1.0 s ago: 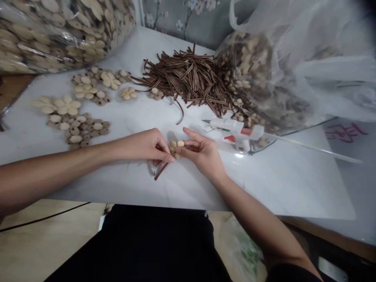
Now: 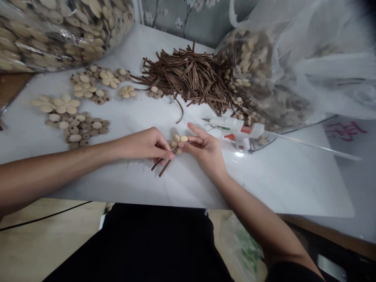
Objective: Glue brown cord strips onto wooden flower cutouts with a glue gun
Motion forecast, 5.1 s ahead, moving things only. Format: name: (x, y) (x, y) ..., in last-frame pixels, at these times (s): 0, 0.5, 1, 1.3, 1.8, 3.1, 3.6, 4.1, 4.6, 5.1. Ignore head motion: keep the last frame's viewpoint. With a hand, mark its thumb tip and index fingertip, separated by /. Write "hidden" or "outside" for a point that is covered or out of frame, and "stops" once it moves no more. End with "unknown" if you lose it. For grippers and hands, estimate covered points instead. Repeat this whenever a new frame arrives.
left hand: (176, 158)/(165, 165) (176, 158)/(163, 165) (174, 155)/(166, 160) (174, 155)/(166, 160) (174, 154)/(164, 161) (172, 151)/(164, 156) (175, 150)/(158, 151) (174, 150)/(155, 150) (171, 153)/(157, 153) (171, 151)/(157, 152)

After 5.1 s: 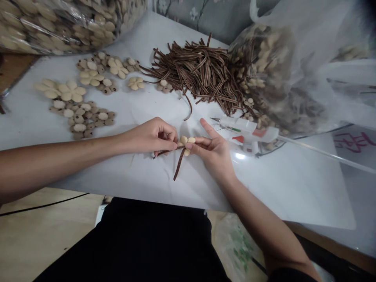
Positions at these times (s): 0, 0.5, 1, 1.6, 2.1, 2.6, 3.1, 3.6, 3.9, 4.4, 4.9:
wooden flower cutout with brown cords attached: (187, 144) (186, 145) (183, 146) (184, 143) (183, 144) (183, 142) (184, 144) (186, 144) (188, 144) (188, 149) (214, 135)
left hand: (178, 148)/(164, 148) (181, 148)/(162, 146) (179, 150)/(167, 150) (179, 147)/(169, 152) (179, 148)/(167, 151) (180, 146)/(168, 150) (180, 148)/(170, 151) (181, 148)/(168, 152) (178, 145)/(172, 151) (175, 148)/(165, 153) (171, 116)/(142, 116)
right hand: (188, 143)/(202, 120) (185, 146)/(201, 119) (183, 149)/(198, 117) (181, 151)/(195, 116) (182, 149)/(200, 118) (184, 149)/(203, 115) (181, 153)/(208, 114) (185, 145)/(207, 116) (189, 146)/(192, 123) (185, 152)/(183, 137) (214, 143)/(216, 128)

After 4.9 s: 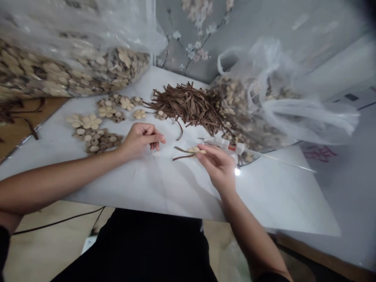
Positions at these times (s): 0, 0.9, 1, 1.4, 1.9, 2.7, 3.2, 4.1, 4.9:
wooden flower cutout with brown cords attached: (197, 151) (188, 170) (188, 170) (183, 172) (188, 181) (179, 153) (178, 157) (177, 165) (179, 176)
left hand: (166, 138)/(145, 138) (180, 160)/(181, 155) (179, 156)/(181, 155) (173, 131)/(175, 116) (174, 141)/(173, 137) (179, 157)/(173, 162) (177, 158)/(173, 164) (173, 168)/(168, 172) (169, 160)/(178, 155)
right hand: (198, 157)/(199, 146) (187, 179)/(187, 164) (191, 181)/(190, 167) (183, 179)/(180, 168) (187, 186)/(189, 176) (181, 159)/(179, 149) (182, 157)/(179, 145) (177, 170)/(177, 165) (185, 178)/(179, 181)

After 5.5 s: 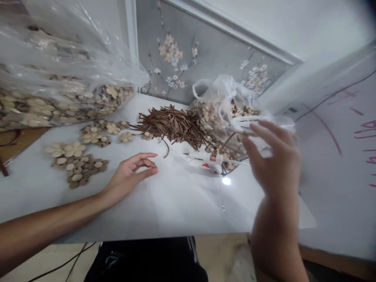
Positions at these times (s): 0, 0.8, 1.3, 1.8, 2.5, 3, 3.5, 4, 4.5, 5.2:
pair of brown cord strips: hidden hidden hidden hidden (163, 131) (170, 152) (164, 149) (164, 153) (174, 143) (173, 143)
left hand: (156, 169)/(156, 156) (151, 194)/(163, 171) (153, 198)/(165, 173) unknown
right hand: (243, 143)/(247, 126) (168, 190)/(162, 185) (169, 193)/(166, 185) (120, 261)/(115, 229) (184, 180)/(181, 169) (167, 148)/(169, 150) (168, 148)/(172, 148) (171, 144)/(171, 142) (180, 132)/(176, 137) (180, 133)/(176, 140)

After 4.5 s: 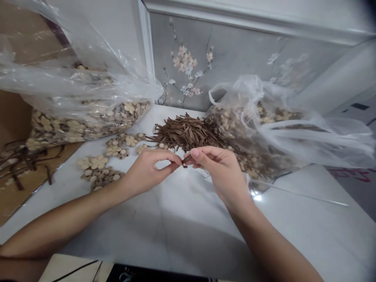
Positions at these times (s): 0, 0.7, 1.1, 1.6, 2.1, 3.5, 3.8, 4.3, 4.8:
pair of brown cord strips: (186, 161) (184, 161) (187, 161) (185, 165) (189, 166) (184, 177) (180, 181) (177, 183) (182, 182)
left hand: (178, 163)/(181, 166) (185, 167)/(182, 168) (187, 172)/(182, 177) (187, 174)/(183, 178) (187, 176)/(184, 179) (184, 173)/(182, 175) (187, 179)/(186, 179) (186, 179)/(186, 184) (185, 183)/(189, 179)
right hand: (191, 150)/(188, 154) (192, 150)/(188, 157) (196, 149)/(191, 155) (190, 158)/(190, 151) (197, 154)/(199, 149) (189, 164)/(201, 134) (188, 166)/(202, 129) (187, 166)/(200, 130) (189, 166)/(197, 138)

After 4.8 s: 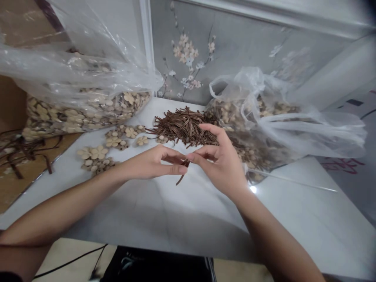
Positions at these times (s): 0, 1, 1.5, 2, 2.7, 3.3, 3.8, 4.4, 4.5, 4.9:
pair of brown cord strips: (183, 170) (132, 153) (158, 177) (175, 181) (174, 177) stops
pale wooden flower cutout: (142, 141) (141, 141) (169, 165) (185, 173) (182, 165) stops
white hot glue gun: hidden (229, 168) (229, 168) (229, 168) (222, 176) stops
left hand: (187, 171)/(190, 168) (130, 137)/(132, 140) (166, 169)/(164, 173) (181, 173)/(176, 180) (180, 167)/(178, 174) stops
right hand: (190, 154)/(199, 127) (138, 141)/(148, 141) (172, 168)/(174, 178) (221, 190)/(231, 196) (214, 181)/(221, 185) (213, 183)/(223, 192) (213, 184)/(225, 195) (214, 184)/(224, 194) (214, 185)/(224, 193) (214, 184)/(223, 191)

